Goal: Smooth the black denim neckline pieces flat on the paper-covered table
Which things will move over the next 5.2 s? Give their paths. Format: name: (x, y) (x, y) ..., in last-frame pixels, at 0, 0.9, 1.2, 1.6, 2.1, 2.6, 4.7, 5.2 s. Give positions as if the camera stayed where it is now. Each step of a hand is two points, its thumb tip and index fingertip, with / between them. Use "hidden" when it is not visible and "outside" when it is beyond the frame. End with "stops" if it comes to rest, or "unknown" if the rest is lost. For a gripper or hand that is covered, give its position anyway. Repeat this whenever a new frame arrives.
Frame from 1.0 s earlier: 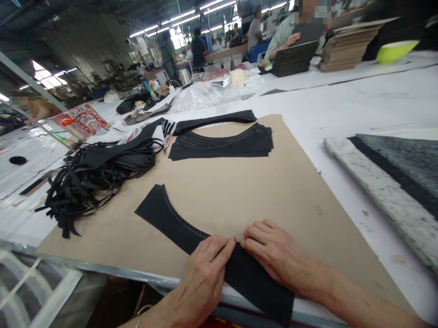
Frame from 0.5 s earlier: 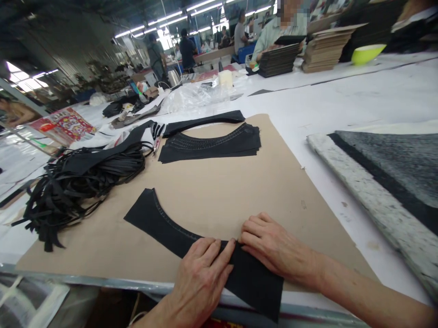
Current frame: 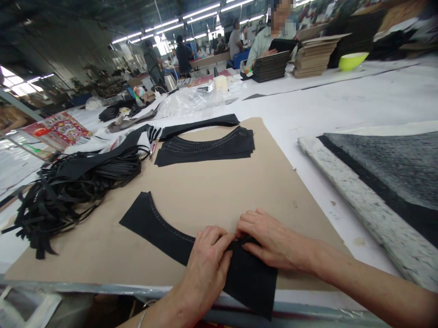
black denim neckline piece: (183, 250) (187, 250) (187, 250) (188, 251) (187, 251) (188, 252) (186, 183) (202, 149)
left hand: (226, 250)/(238, 240) (234, 254)/(249, 241) (233, 256)/(251, 239) (238, 258)/(255, 244) (241, 258)/(260, 239) (246, 261)/(258, 240) (143, 174)/(142, 174) (184, 163)/(186, 157)
right hand: (247, 246)/(243, 243) (259, 238)/(259, 247) (267, 240)/(262, 249) (279, 241)/(259, 244) (285, 243)/(261, 241) (291, 259)/(257, 240) (240, 166)/(236, 175) (239, 149)/(232, 148)

